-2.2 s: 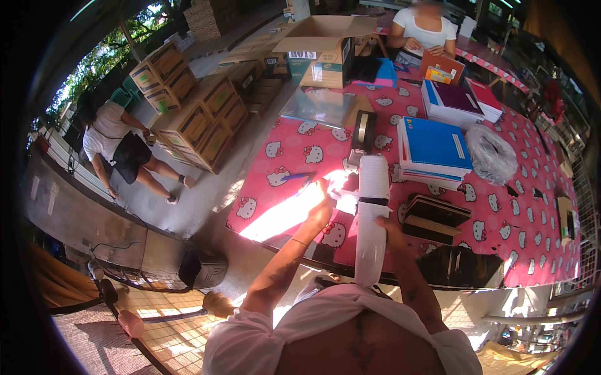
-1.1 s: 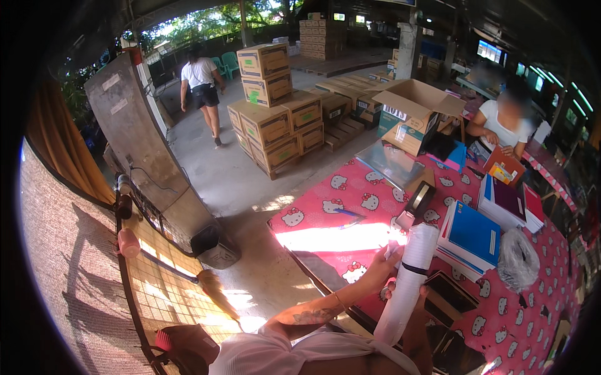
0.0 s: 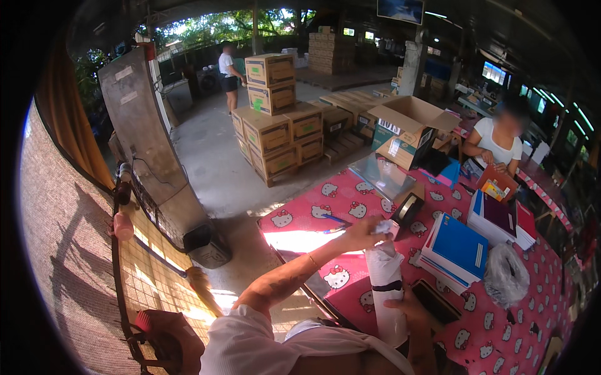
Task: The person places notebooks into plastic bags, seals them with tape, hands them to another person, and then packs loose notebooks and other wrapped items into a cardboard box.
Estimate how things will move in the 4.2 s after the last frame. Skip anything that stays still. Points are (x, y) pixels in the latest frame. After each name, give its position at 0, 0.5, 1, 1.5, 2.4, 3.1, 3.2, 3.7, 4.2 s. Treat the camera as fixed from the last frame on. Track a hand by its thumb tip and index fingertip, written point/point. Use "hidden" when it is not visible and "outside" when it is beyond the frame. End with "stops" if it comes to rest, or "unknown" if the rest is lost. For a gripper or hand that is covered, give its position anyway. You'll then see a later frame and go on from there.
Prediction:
white paper wrapper: (387, 289) (385, 291) (387, 294) (388, 284) (377, 267) (301, 237) (293, 228) (309, 232) (388, 302)
bundle of black spiral binding coils: (387, 286) (387, 287) (391, 295) (393, 293) (432, 250) (361, 250) (358, 243) (363, 253) (363, 253)
left hand: (387, 231)/(387, 224) (390, 252)/(392, 244) (390, 262)/(383, 257) (388, 258)/(384, 253) (340, 294)/(340, 284) (274, 239)/(276, 235) (269, 230)/(271, 224) (280, 234)/(284, 232) (354, 299)/(351, 310)
right hand: (386, 306)/(390, 275) (376, 307)/(395, 276) (378, 313)/(395, 283) (378, 311)/(410, 280) (419, 258)/(409, 249) (392, 251)/(395, 255) (392, 248)/(396, 256) (378, 279)/(383, 286) (377, 309)/(402, 296)

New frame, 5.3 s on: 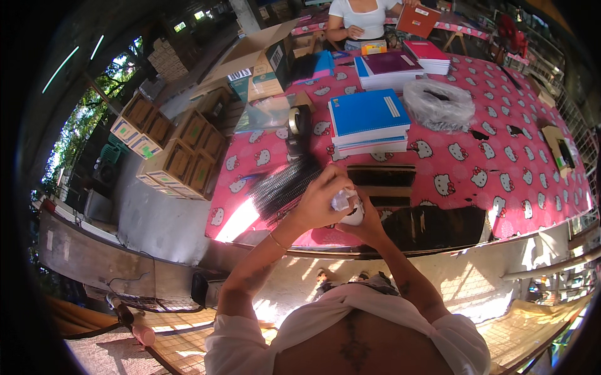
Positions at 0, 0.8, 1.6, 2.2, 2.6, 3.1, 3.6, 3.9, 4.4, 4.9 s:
white paper wrapper: (347, 205) (346, 207) (339, 185) (364, 171) (375, 207) (377, 217) (386, 212) (408, 199) (374, 217) (367, 207)
left hand: (352, 199)/(350, 189) (354, 201)/(355, 194) (316, 180)/(303, 162) (317, 169)/(321, 167) (352, 192)/(352, 184) (359, 207)/(360, 198) (355, 216)/(357, 211) (361, 216)/(353, 193) (368, 227)/(368, 207) (366, 227)/(356, 207)
right hand: (337, 229)/(354, 187) (332, 229)/(344, 194) (335, 219)/(352, 188) (376, 159)/(388, 144) (393, 210)/(401, 198) (383, 221)/(393, 209) (402, 213)/(412, 202) (424, 202)/(445, 186) (382, 217)/(377, 207) (386, 206)/(391, 202)

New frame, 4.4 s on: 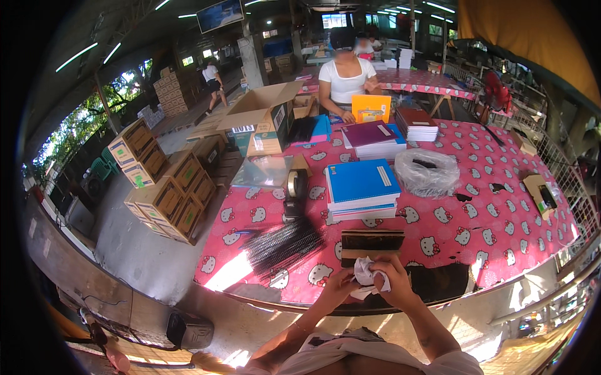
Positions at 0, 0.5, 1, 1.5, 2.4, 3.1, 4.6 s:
white paper wrapper: (369, 277) (363, 268) (338, 285) (294, 265) (252, 287) (152, 309) hidden
bundle of black spiral binding coils: (284, 247) (284, 247) (284, 247) (284, 247) (284, 247) (284, 247) (294, 267)
left hand: (361, 286)/(361, 268) (359, 286)/(350, 267) (329, 306)/(328, 277) (332, 293)/(300, 264) (282, 291)/(275, 290) (193, 271)/(178, 258) (310, 241)/(307, 243)
right hand: (375, 277)/(372, 267) (379, 267)/(383, 263) (356, 289)/(343, 269) (307, 260)/(298, 254) (282, 269)/(259, 274) (293, 271)/(292, 267) (302, 256)/(303, 253)

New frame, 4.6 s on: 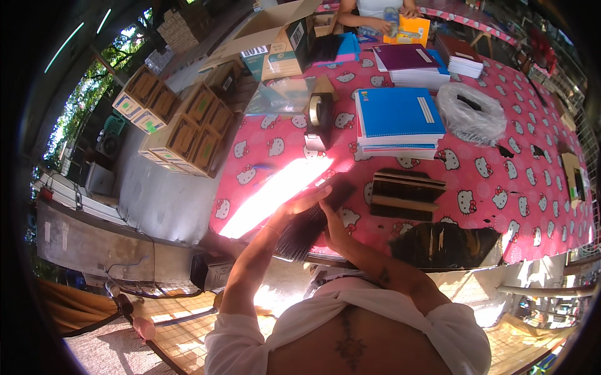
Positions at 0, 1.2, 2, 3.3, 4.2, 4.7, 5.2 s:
bundle of black spiral binding coils: (313, 217) (313, 187) (287, 179) (287, 179) (304, 179) (305, 184) (293, 168)
light blue notebook: (399, 112) (399, 112) (395, 113) (404, 195) (398, 199) (396, 202) (395, 187)
black tape dispenser: (319, 121) (319, 121) (319, 121) (319, 121) (319, 121) (304, 111) (308, 114)
left hand: (331, 186)/(328, 185) (326, 169)/(316, 160) (389, 141)/(392, 130) (374, 190)/(379, 179) (322, 180)/(301, 160) (300, 131)/(284, 122) (312, 177)/(306, 161)
right hand: (322, 202)/(324, 195) (318, 183)/(325, 178) (387, 218)/(390, 203) (418, 208)/(417, 197) (418, 212)/(427, 200) (417, 212)/(424, 203) (415, 198)/(421, 192)

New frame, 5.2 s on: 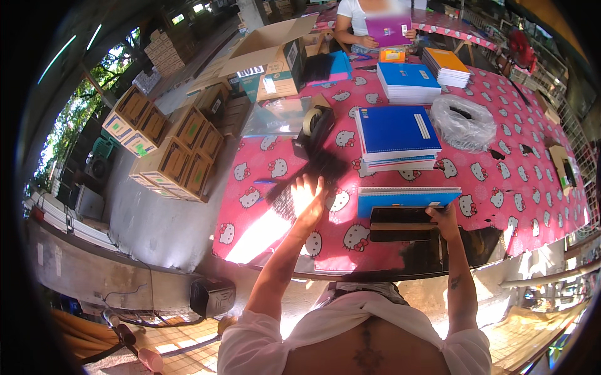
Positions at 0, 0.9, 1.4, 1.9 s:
bundle of black spiral binding coils: (306, 185) (319, 184) stops
light blue notebook: (408, 200) (423, 202) (420, 203) (427, 201)
left hand: (326, 193)/(320, 178) (358, 208)/(351, 193) (334, 200)/(334, 190) (320, 236)/(302, 223)
right hand: (427, 208)/(432, 203) (427, 225)/(432, 209) (446, 209)/(472, 182) (446, 211)/(456, 202)

